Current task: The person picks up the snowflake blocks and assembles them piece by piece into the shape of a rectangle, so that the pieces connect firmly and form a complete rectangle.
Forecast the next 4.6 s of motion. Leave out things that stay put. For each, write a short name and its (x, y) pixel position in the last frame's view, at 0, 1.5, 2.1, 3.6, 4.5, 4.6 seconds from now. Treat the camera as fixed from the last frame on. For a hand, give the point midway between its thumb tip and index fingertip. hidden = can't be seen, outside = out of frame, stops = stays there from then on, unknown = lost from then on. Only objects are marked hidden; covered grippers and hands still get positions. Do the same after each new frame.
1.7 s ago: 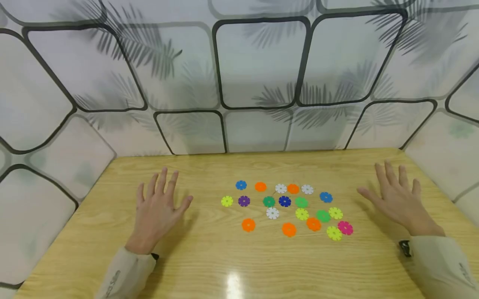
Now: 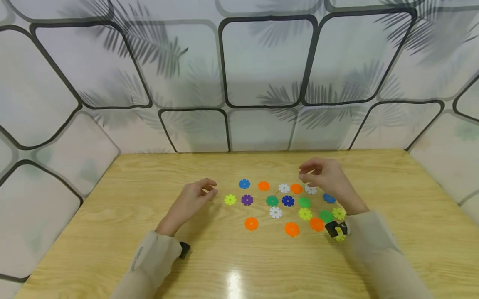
left hand: (217, 188) (220, 191) (225, 193) (229, 194) stops
right hand: (299, 173) (255, 186) (252, 187) (250, 194) stops

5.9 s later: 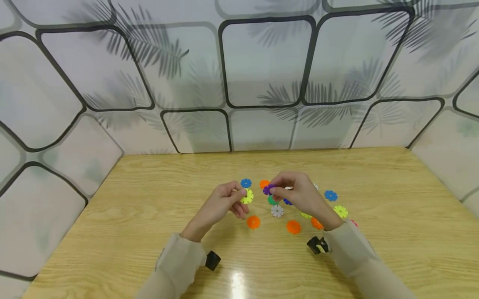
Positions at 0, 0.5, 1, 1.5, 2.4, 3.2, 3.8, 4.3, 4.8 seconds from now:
purple snowflake block: (269, 189) (264, 194) (263, 197) (263, 198) (260, 199) (258, 197) (255, 194) stops
left hand: (246, 195) (250, 197) (251, 199) (252, 200) (252, 202) (256, 198) (252, 197) stops
right hand: (268, 190) (265, 196) (263, 198) (263, 200) (260, 200) (258, 199) (283, 181) (308, 176) (319, 183)

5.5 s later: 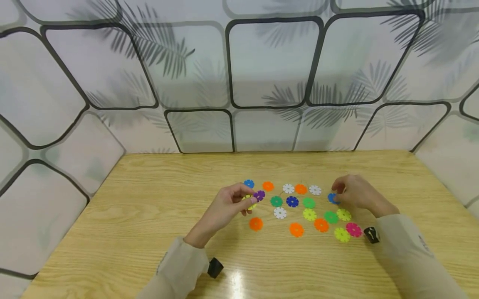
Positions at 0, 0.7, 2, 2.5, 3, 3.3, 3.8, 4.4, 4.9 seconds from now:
light blue snowflake block: (334, 199) (335, 199) (304, 189) (293, 191) (283, 193) (278, 194) (273, 194) (270, 198) (270, 201)
right hand: (332, 196) (334, 198) (305, 190) (294, 191) (285, 195) (280, 196) (275, 197) (271, 202) (269, 204)

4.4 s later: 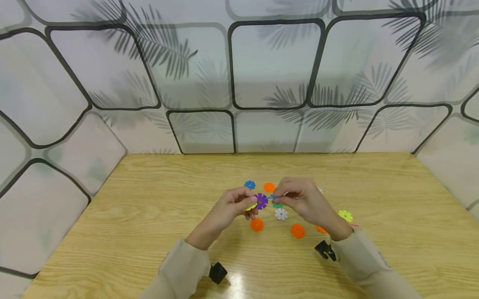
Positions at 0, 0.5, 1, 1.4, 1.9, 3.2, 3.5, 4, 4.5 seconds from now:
yellow snowflake block: (251, 207) (250, 208) (246, 203) (242, 202) (238, 199) (233, 194) (234, 194) (235, 198) (236, 202)
purple snowflake block: (260, 201) (261, 204) (257, 200) (252, 198) (247, 193) (242, 189) (243, 190) (244, 192) (245, 194)
light blue snowflake block: (272, 198) (272, 201) (268, 197) (263, 194) (258, 186) (253, 182) (254, 182) (254, 184) (255, 187)
orange snowflake block: (257, 224) (257, 224) (257, 224) (257, 224) (257, 224) (257, 224) (257, 224) (266, 222) (270, 201)
left hand: (258, 202) (258, 202) (254, 199) (250, 194) (245, 189) (241, 184) (241, 184) (245, 183) (247, 188)
right hand: (273, 203) (271, 204) (269, 199) (272, 196) (269, 203) (259, 223) (259, 226) (266, 220) (271, 200)

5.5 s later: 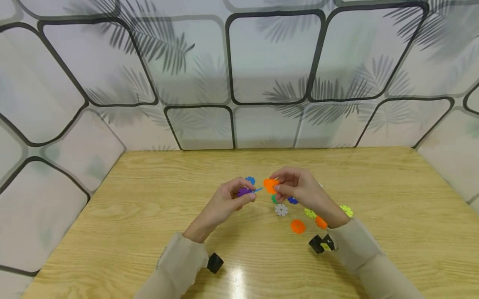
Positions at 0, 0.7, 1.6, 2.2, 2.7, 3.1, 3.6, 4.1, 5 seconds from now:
yellow snowflake block: hidden (239, 200) hidden hidden (240, 208) (240, 211) (239, 210) (235, 208) (229, 205)
purple snowflake block: (245, 193) (247, 195) (247, 196) (247, 197) (249, 203) (247, 207) (246, 206) (243, 202) (237, 199)
light blue snowflake block: (257, 190) (259, 194) (259, 194) (259, 196) (256, 197) (254, 200) (253, 198) (251, 195) (244, 190)
orange snowflake block: (272, 187) (269, 188) (268, 190) (267, 192) (266, 190) (264, 192) (263, 191) (260, 189) (253, 183)
left hand: (255, 194) (258, 198) (257, 198) (257, 198) (254, 189) (258, 190) (255, 189) (252, 187) (246, 182)
right hand: (272, 184) (269, 186) (268, 189) (267, 191) (266, 187) (264, 189) (271, 184) (276, 186) (279, 205)

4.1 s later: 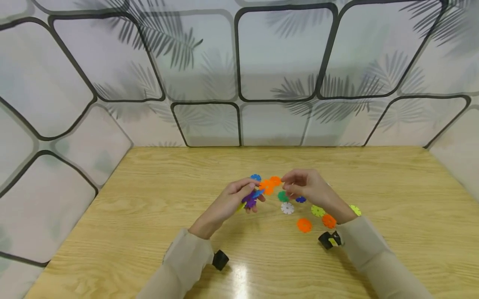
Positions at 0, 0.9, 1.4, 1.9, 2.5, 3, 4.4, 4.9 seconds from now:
orange snowflake block: (266, 188) (260, 181) (261, 183) (263, 186) (262, 189) (264, 191) (267, 196) (267, 197)
white snowflake block: (287, 208) (287, 208) (287, 208) (289, 209) (286, 199) (284, 193) (278, 190) (276, 193)
left hand: (258, 185) (253, 180) (256, 184) (260, 188) (258, 190) (261, 192) (264, 198) (264, 199)
right hand: (283, 185) (286, 204) (287, 209) (290, 209) (284, 199) (283, 192) (278, 192) (277, 196)

